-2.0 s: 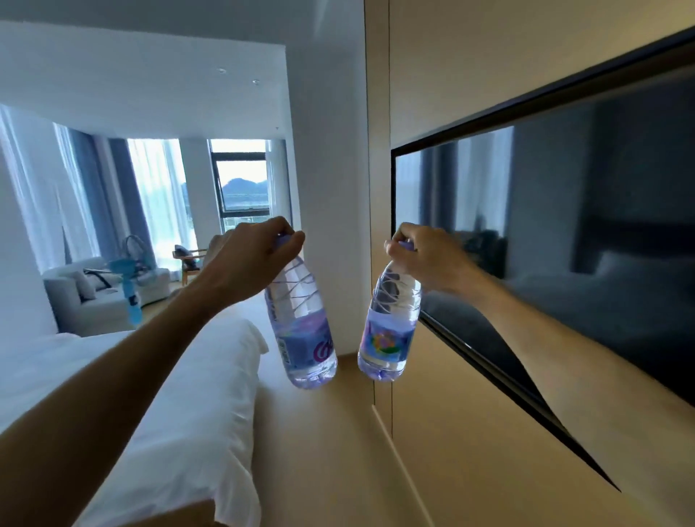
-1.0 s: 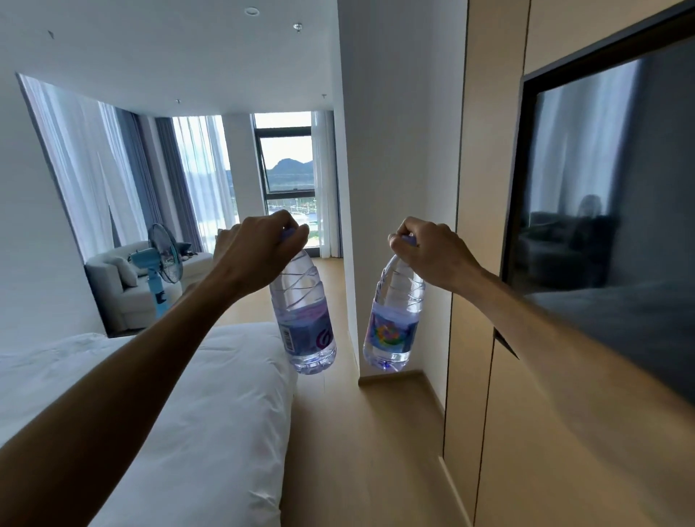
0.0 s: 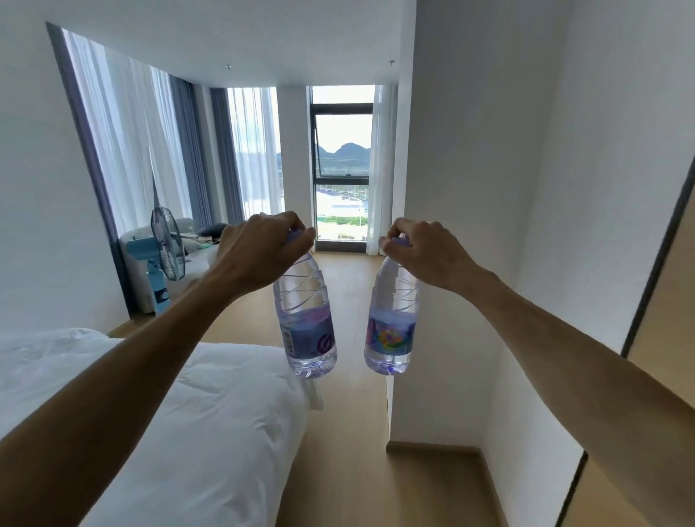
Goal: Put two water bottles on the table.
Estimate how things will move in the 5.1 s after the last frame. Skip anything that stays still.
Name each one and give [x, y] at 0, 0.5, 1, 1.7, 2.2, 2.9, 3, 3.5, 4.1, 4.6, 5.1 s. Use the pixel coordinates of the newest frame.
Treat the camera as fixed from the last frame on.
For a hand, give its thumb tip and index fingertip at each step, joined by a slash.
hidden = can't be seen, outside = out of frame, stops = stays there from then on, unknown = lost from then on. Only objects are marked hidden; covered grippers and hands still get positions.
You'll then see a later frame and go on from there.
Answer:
clear water bottle with purple logo label: [304, 312] [313, 247] [321, 227] [312, 212] [321, 209] [335, 201] [337, 200] [356, 197] [390, 201] [412, 208] [424, 216]
clear water bottle with colorful picture label: [392, 313] [362, 245] [351, 226] [335, 214] [340, 211] [350, 202] [351, 201] [368, 198] [398, 199] [416, 207] [425, 215]
left hand: [314, 229]/[296, 232] [319, 196]/[310, 200] [324, 193]/[316, 197] [316, 190]/[312, 193] [324, 189]/[319, 193] [337, 186]/[334, 189] [340, 187]/[337, 189] [360, 187]/[358, 189] [396, 196]/[394, 198] [421, 209]/[419, 210] [432, 218]/[433, 220]
right hand: [383, 239]/[392, 244] [363, 204]/[367, 207] [351, 198]/[352, 198] [334, 197]/[337, 198] [339, 195]/[342, 197] [350, 191]/[352, 193] [352, 191]/[354, 192] [373, 192]/[374, 194] [405, 198]/[406, 199] [425, 210]/[426, 211] [434, 219]/[434, 220]

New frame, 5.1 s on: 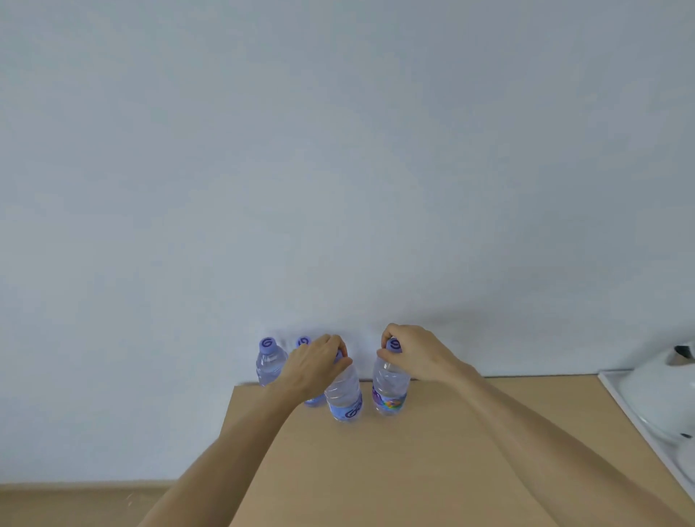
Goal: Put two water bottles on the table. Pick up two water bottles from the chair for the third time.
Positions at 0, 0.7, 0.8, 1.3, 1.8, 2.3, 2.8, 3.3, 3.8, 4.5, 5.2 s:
clear water bottle with purple logo label: [343, 390] [348, 372] [348, 372] [348, 370] [346, 368] [346, 368] hidden hidden hidden hidden hidden
clear water bottle with colorful picture label: [391, 381] [379, 370] [379, 368] [379, 368] [379, 368] [379, 368] hidden hidden hidden hidden hidden
left hand: [348, 354]/[340, 353] [353, 347]/[351, 340] [353, 346]/[351, 340] [353, 347]/[351, 341] [348, 333]/[344, 323] [440, 267]/[444, 260] unknown
right hand: [381, 351]/[387, 349] [370, 351]/[373, 344] [370, 348]/[373, 342] [370, 348]/[374, 341] [377, 328]/[384, 316] [501, 323]/[510, 318] unknown

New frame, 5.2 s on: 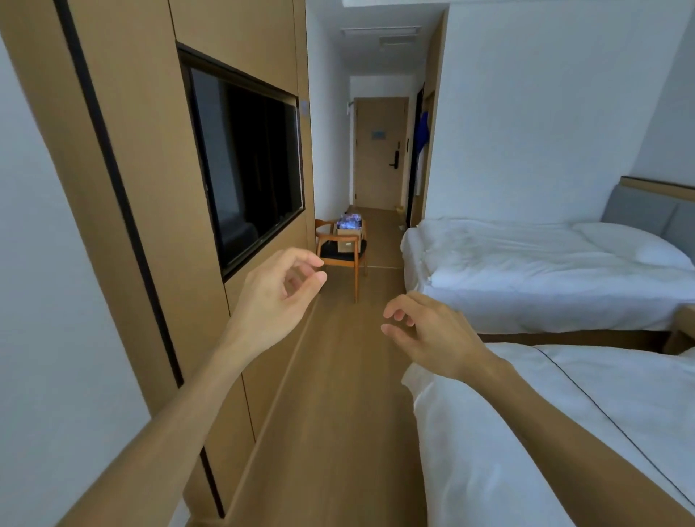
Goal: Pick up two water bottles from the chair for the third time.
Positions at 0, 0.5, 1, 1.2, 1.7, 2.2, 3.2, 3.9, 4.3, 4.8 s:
left hand: [322, 275]/[325, 266] [349, 209]/[350, 203] [363, 184]/[365, 180] [361, 182]/[362, 179] [361, 172]/[362, 170] [368, 173]/[369, 171] [368, 169]/[369, 167] [360, 176]/[361, 175] [350, 183]/[350, 182] [342, 196]/[342, 194]
right hand: [383, 326]/[386, 316] [382, 240]/[384, 236] [386, 206]/[386, 203] [383, 203]/[384, 201] [380, 190]/[382, 189] [384, 186]/[386, 185] [378, 181]/[379, 181] [370, 183]/[369, 184] [358, 187]/[358, 188] [350, 198]/[350, 198]

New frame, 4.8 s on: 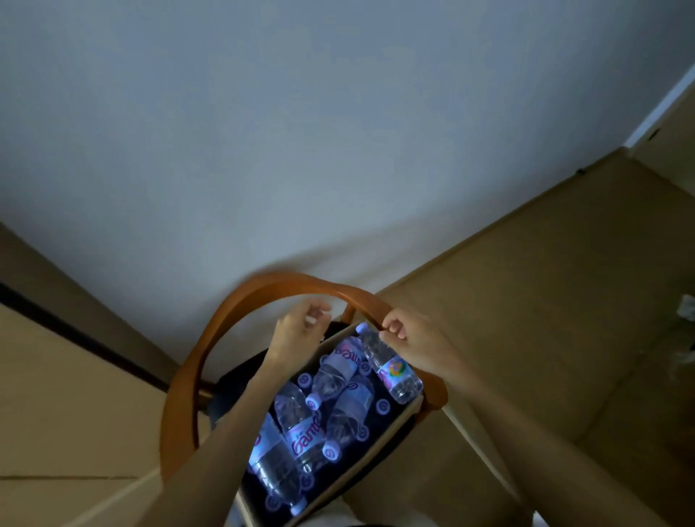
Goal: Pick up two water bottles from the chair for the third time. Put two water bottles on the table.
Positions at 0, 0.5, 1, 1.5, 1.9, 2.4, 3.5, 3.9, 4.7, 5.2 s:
clear water bottle with purple logo label: [336, 371] [336, 371] [337, 368] [338, 357] [337, 354] [344, 345] outside hidden hidden hidden
clear water bottle with colorful picture label: [390, 365] [390, 365] [389, 364] [387, 367] [386, 374] [393, 363] [76, 486] hidden hidden hidden
left hand: [326, 314]/[330, 311] [322, 382]/[316, 378] [326, 388]/[312, 372] [323, 358]/[317, 350] [327, 352]/[314, 348] [329, 334]/[327, 338] outside unknown
right hand: [384, 333]/[387, 329] [369, 329]/[370, 326] [365, 323]/[363, 315] [358, 331]/[361, 327] [355, 336]/[360, 332] [367, 332]/[373, 329] [17, 414]/[47, 403] unknown

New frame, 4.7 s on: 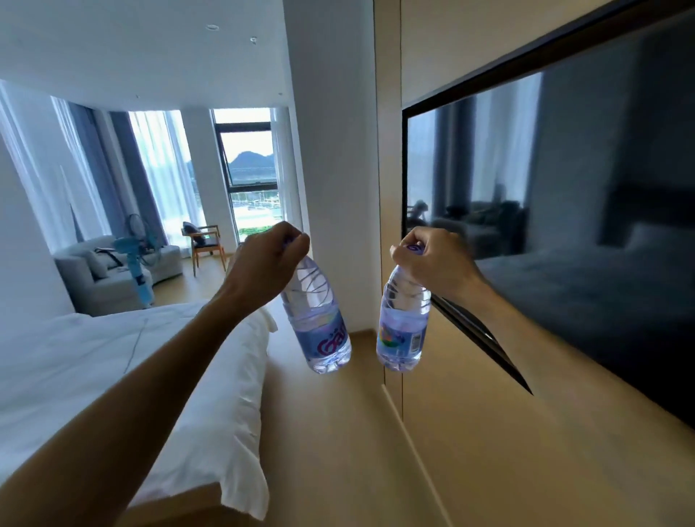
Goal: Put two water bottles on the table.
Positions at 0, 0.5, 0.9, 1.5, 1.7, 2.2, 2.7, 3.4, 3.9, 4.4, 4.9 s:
clear water bottle with purple logo label: [314, 312] [291, 268] [281, 243] [272, 228] [268, 224] [256, 220] [255, 213] [249, 208] [245, 203] [252, 202] [264, 199]
clear water bottle with colorful picture label: [404, 312] [349, 267] [317, 239] [301, 225] [296, 221] [278, 216] [275, 209] [265, 206] [260, 202] [266, 200] [276, 199]
left hand: [302, 235]/[302, 243] [280, 214]/[280, 221] [273, 205]/[272, 211] [267, 202]/[266, 205] [262, 199]/[261, 202] [252, 199]/[251, 202] [252, 195]/[251, 197] [246, 193]/[245, 195] [242, 190]/[242, 192] [250, 190]/[249, 192] [262, 189]/[262, 191]
right hand: [394, 248]/[399, 256] [339, 224]/[343, 230] [311, 207]/[314, 212] [294, 206]/[297, 207] [290, 202]/[293, 205] [274, 201]/[276, 202] [271, 195]/[273, 197] [261, 193]/[263, 195] [258, 191]/[260, 193] [264, 192]/[265, 193] [276, 192]/[277, 193]

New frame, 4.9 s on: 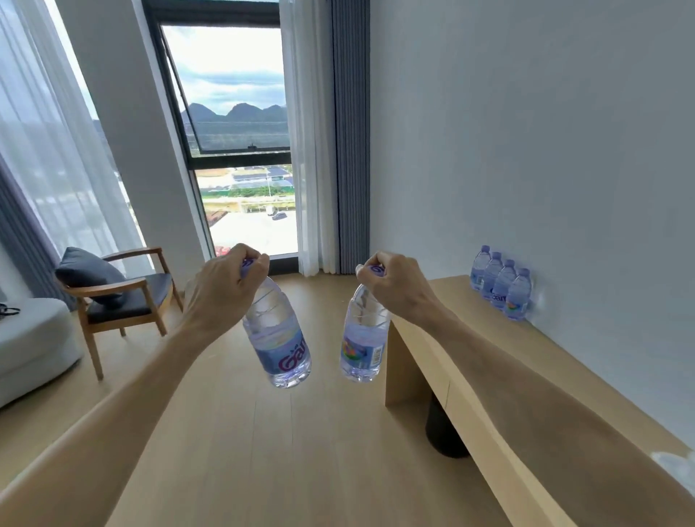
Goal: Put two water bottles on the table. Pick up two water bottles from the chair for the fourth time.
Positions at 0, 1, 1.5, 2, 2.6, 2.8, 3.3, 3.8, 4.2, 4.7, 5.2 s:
clear water bottle with purple logo label: [275, 329] [442, 235] [498, 254] [519, 278] [528, 285] [527, 288] [528, 289] [524, 277] [524, 277] hidden hidden
clear water bottle with colorful picture label: [365, 328] [486, 247] [527, 262] [542, 282] [543, 297] [542, 297] [543, 300] [538, 286] [538, 286] hidden hidden
left hand: [264, 254]/[259, 267] [450, 212]/[447, 217] [512, 242]/[506, 244] [540, 272]/[538, 275] [546, 282]/[548, 283] [543, 286]/[548, 286] [543, 288]/[548, 287] [543, 256]/[546, 255] [564, 237]/[567, 233] [623, 227]/[633, 222] outside
right hand: [359, 267]/[365, 278] [499, 225]/[503, 232] [545, 249]/[547, 254] [562, 277]/[563, 280] [552, 290]/[556, 294] [548, 290]/[553, 292] [548, 294]/[555, 294] [562, 278]/[572, 281] [573, 265]/[580, 270] [618, 288]/[638, 292] outside

